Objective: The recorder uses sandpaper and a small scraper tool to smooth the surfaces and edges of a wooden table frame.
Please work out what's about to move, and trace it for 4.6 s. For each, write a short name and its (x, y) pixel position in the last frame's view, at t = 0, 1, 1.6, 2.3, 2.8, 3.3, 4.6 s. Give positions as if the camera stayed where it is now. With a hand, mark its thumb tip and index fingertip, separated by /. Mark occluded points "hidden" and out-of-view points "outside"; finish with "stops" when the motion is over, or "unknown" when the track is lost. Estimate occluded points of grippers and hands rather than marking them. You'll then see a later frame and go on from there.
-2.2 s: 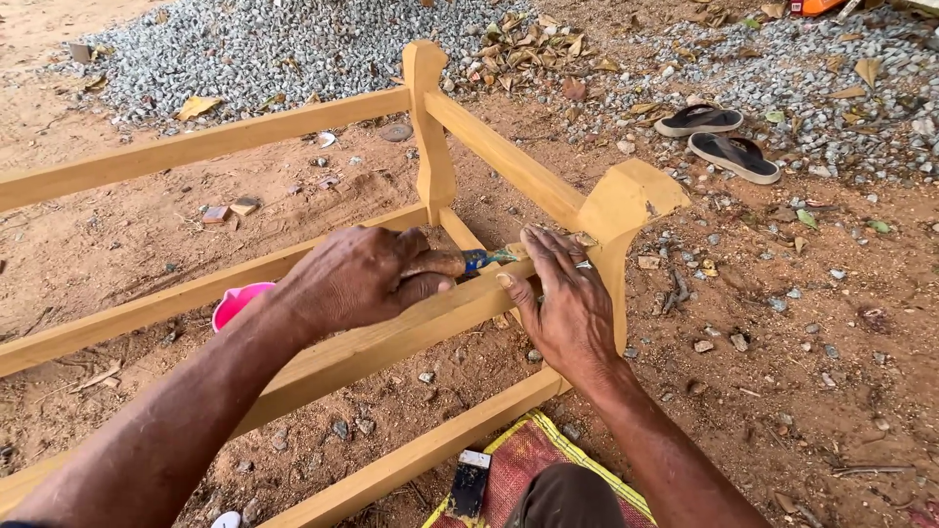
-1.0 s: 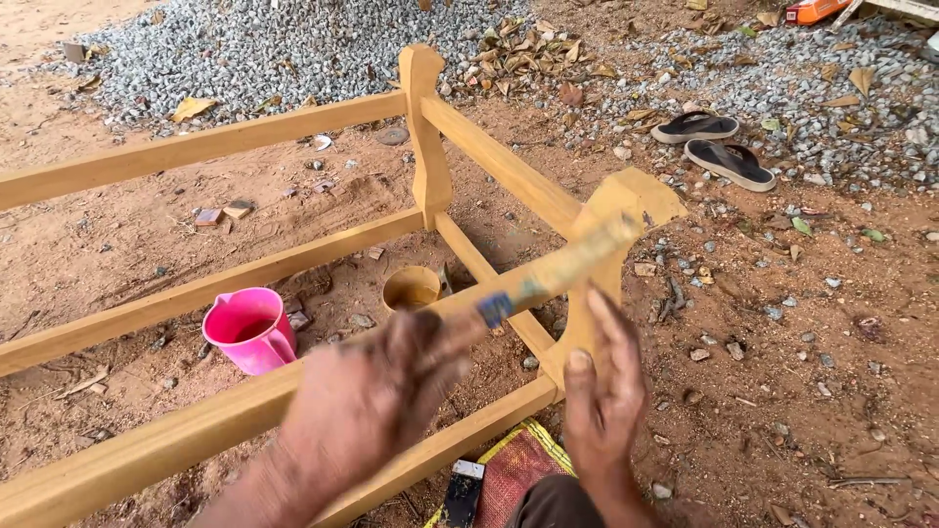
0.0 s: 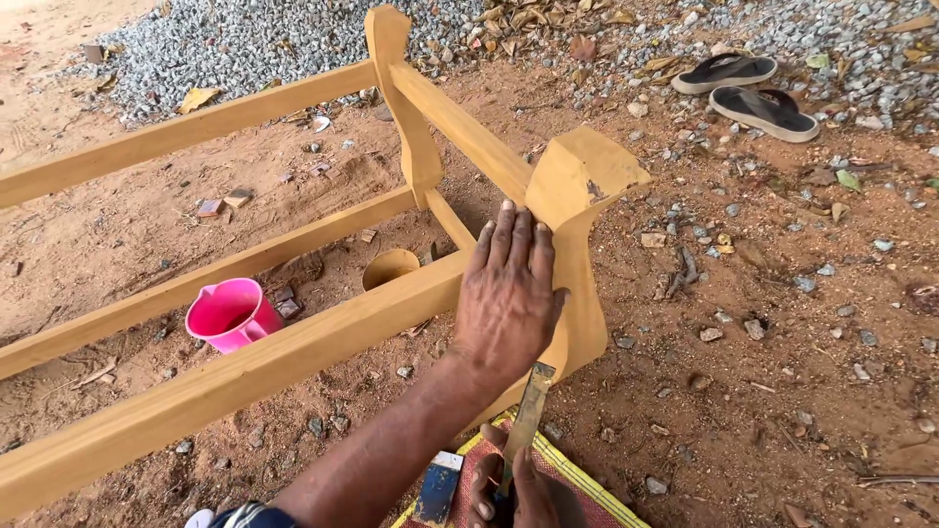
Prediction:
wood-handled chisel scraper with blue band: (506, 477) (535, 475) (732, 357) (661, 201) (755, 169) (651, 188) (553, 365)
left hand: (561, 287)/(530, 221) (628, 370)/(587, 290) (627, 332)/(635, 293) (603, 303)/(546, 227) (605, 300)/(544, 226) (611, 298)/(541, 225) (511, 344)/(542, 295)
right hand: (526, 452)/(489, 433) (571, 438)/(520, 435) (760, 425)/(725, 302) unknown

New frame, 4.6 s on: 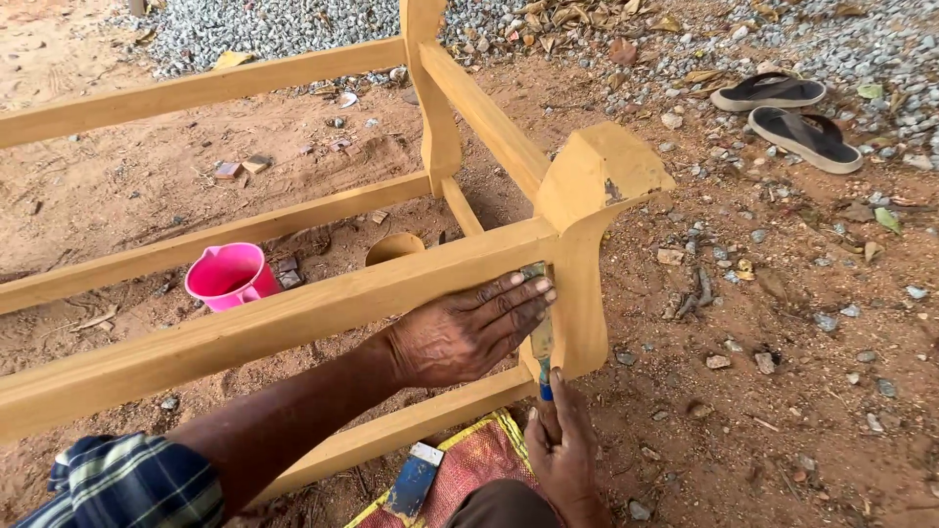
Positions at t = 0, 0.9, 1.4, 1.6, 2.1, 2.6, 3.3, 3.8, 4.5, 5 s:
wood-handled chisel scraper with blue band: (544, 375) (545, 354) (544, 355) (546, 346) (545, 351) (546, 349) (719, 372) (714, 317) (695, 325) (653, 340)
left hand: (501, 349)/(539, 302) (518, 344)/(544, 296) (518, 343)/(545, 296) (522, 339)/(550, 288) (522, 342)/(551, 293) (528, 337)/(555, 282) (626, 379)/(644, 334) (623, 343)/(634, 272) (608, 339)/(626, 274) (590, 346)/(615, 295)
right hand: (537, 416)/(560, 370) (529, 381)/(551, 348) (528, 386)/(550, 353) (529, 380)/(552, 348) (530, 378)/(554, 345) (531, 383)/(555, 347) (807, 499)/(773, 418) (854, 412)/(799, 335) (814, 420)/(769, 351) (732, 448)/(693, 364)

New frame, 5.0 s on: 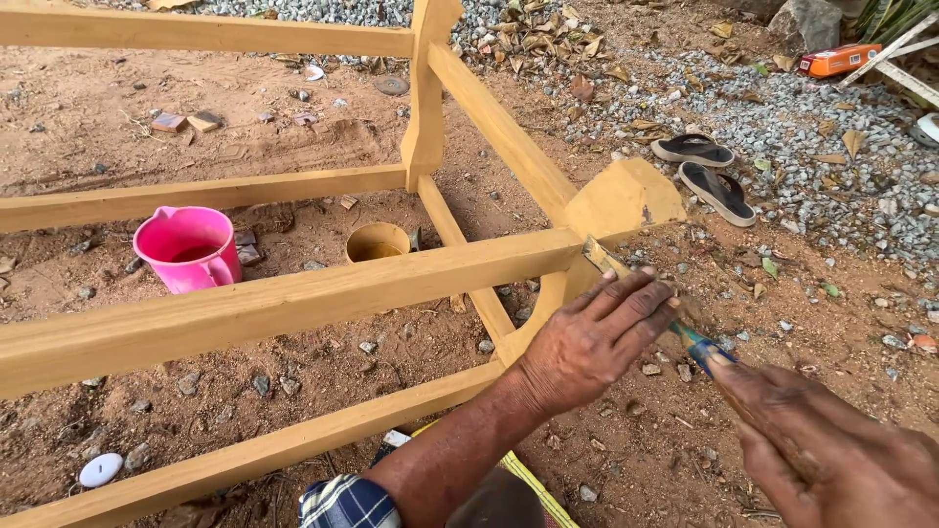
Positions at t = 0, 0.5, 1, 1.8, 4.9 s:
wood-handled chisel scraper with blue band: (695, 343) (658, 408) (721, 348) (710, 342) (606, 473)
left hand: (643, 345)/(675, 304) (613, 380)/(646, 345) (657, 331)/(682, 283) (641, 320)/(667, 276) (630, 313)/(577, 248)
right hand: (748, 432)/(723, 365) (703, 492)/(700, 434) (772, 420)/(765, 375) (767, 418)/(751, 361) (646, 498)/(647, 461)

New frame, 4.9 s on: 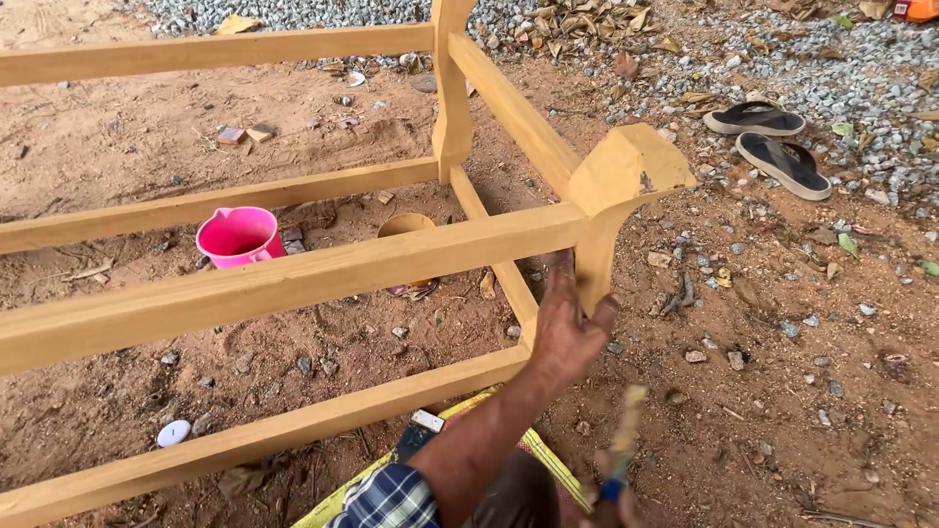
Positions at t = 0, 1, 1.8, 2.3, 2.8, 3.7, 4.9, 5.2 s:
wood-handled chisel scraper with blue band: (616, 469) (602, 409) (617, 390) (619, 394) (602, 367) (623, 383) (595, 348) (615, 364)
left hand: (613, 300)/(561, 237) (592, 377)/(560, 319) (617, 350)/(578, 289) (610, 351)/(576, 296) (599, 330)/(559, 281) (604, 335)/(569, 286) (587, 315)/(558, 263) (587, 336)/(561, 278)
right hand: (657, 497)/(663, 458) (602, 478)/(626, 409) (620, 452)/(636, 394) (626, 463)/(635, 392) (612, 442)/(626, 382) (636, 454)/(645, 392) (613, 424)/(630, 368) (620, 421)/(636, 365)

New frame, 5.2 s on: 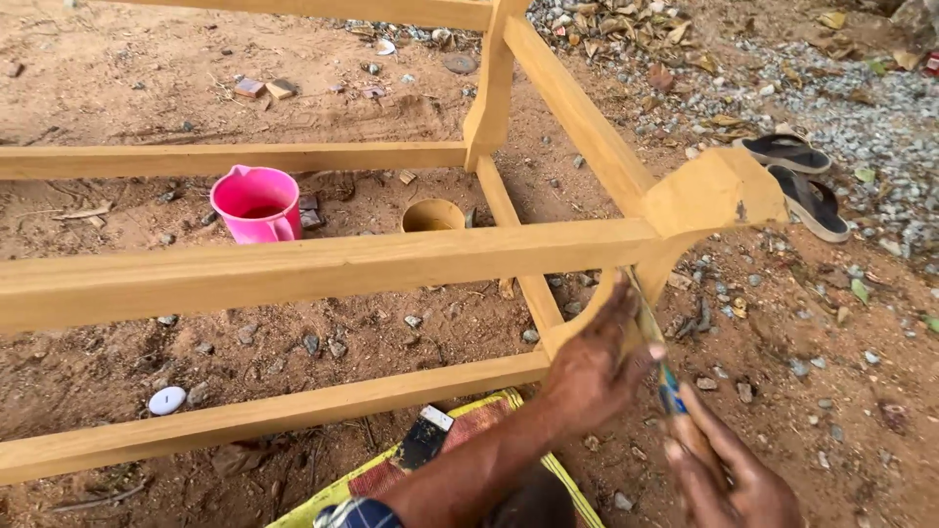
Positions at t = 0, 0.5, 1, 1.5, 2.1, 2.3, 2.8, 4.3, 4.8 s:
wood-handled chisel scraper with blue band: (668, 384) (670, 475) outside outside outside outside (638, 504) (459, 408) (93, 477)
left hand: (646, 353)/(621, 290) (648, 353)/(599, 282) (605, 407)/(561, 352) (560, 384)/(544, 346) (588, 424)/(568, 395) (544, 411)/(553, 365) (342, 448)/(366, 394) outside/(250, 491) (108, 473)/(92, 479)

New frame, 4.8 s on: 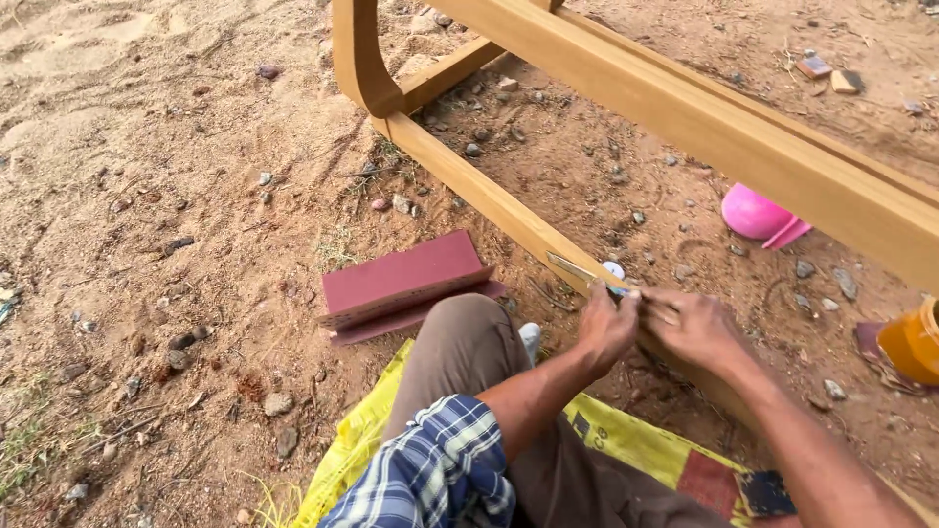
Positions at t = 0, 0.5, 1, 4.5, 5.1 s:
wood-handled chisel scraper with blue band: (616, 290) (606, 252) (583, 260) outside hidden
left hand: (635, 298)/(602, 289) (618, 247)/(596, 253) (571, 257)/(561, 244) (612, 89)/(619, 37) (820, 185)/(765, 109)
right hand: (647, 321)/(639, 294) (621, 278)/(620, 256) (603, 276)/(600, 262) outside unknown

